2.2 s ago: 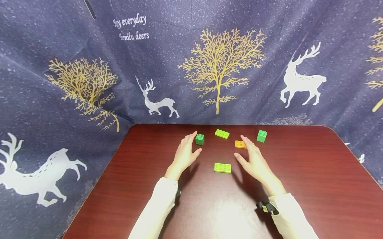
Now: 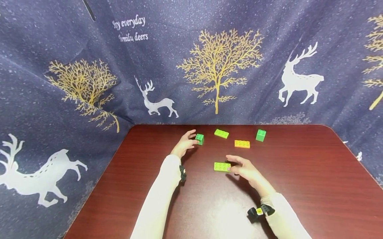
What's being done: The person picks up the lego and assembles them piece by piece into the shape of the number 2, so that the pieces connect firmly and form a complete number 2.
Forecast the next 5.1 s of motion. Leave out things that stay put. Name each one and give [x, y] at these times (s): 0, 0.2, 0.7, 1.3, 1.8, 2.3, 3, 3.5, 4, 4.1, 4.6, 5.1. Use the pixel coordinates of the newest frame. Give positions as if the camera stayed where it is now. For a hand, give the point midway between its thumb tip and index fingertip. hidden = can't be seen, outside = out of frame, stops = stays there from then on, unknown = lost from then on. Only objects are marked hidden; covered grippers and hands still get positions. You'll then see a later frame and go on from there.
green square lego brick: [200, 139] [200, 139] [200, 140] [201, 141] [201, 140] [200, 141] [203, 145] [208, 149] [211, 153] [212, 154] [214, 158] [216, 161]
left hand: [196, 136] [198, 137] [199, 139] [199, 139] [198, 140] [198, 141] [200, 144] [205, 149] [208, 153] [209, 154] [212, 158] [214, 160]

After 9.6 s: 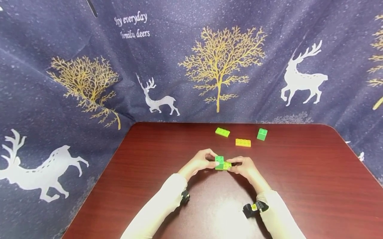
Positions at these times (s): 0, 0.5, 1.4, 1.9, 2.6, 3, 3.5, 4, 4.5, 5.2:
right hand: [227, 166] [228, 166] [227, 166] [229, 164] [238, 151] [243, 143] [248, 140] [245, 142] stops

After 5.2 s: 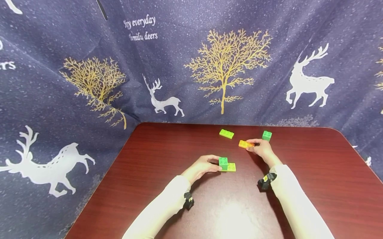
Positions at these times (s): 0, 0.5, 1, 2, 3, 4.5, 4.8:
orange rectangular lego brick: [246, 145] [245, 144] [246, 143] [242, 145] [234, 150] [228, 159] [227, 160]
right hand: [247, 145] [247, 144] [247, 143] [243, 144] [235, 151] [230, 161] [229, 163]

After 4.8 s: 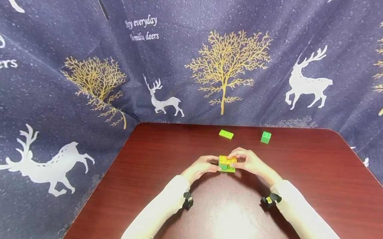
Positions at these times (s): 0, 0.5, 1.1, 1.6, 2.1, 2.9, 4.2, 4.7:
right hand: [229, 163] [228, 163] [228, 163] [224, 161] [223, 161] [224, 161] [239, 146] [254, 136]

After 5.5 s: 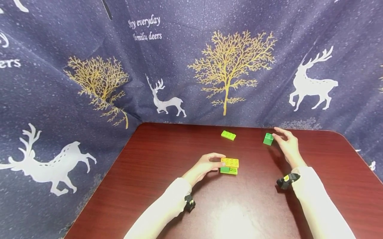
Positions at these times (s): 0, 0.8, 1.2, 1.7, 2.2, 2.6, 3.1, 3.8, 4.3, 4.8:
green square lego brick: [269, 139] [268, 138] [269, 138] [269, 138] [264, 136] [258, 137] [254, 138] [249, 141] [243, 146] [240, 152]
right hand: [275, 131] [270, 137] [271, 139] [271, 138] [265, 136] [260, 136] [256, 138] [250, 141] [245, 145] [241, 151]

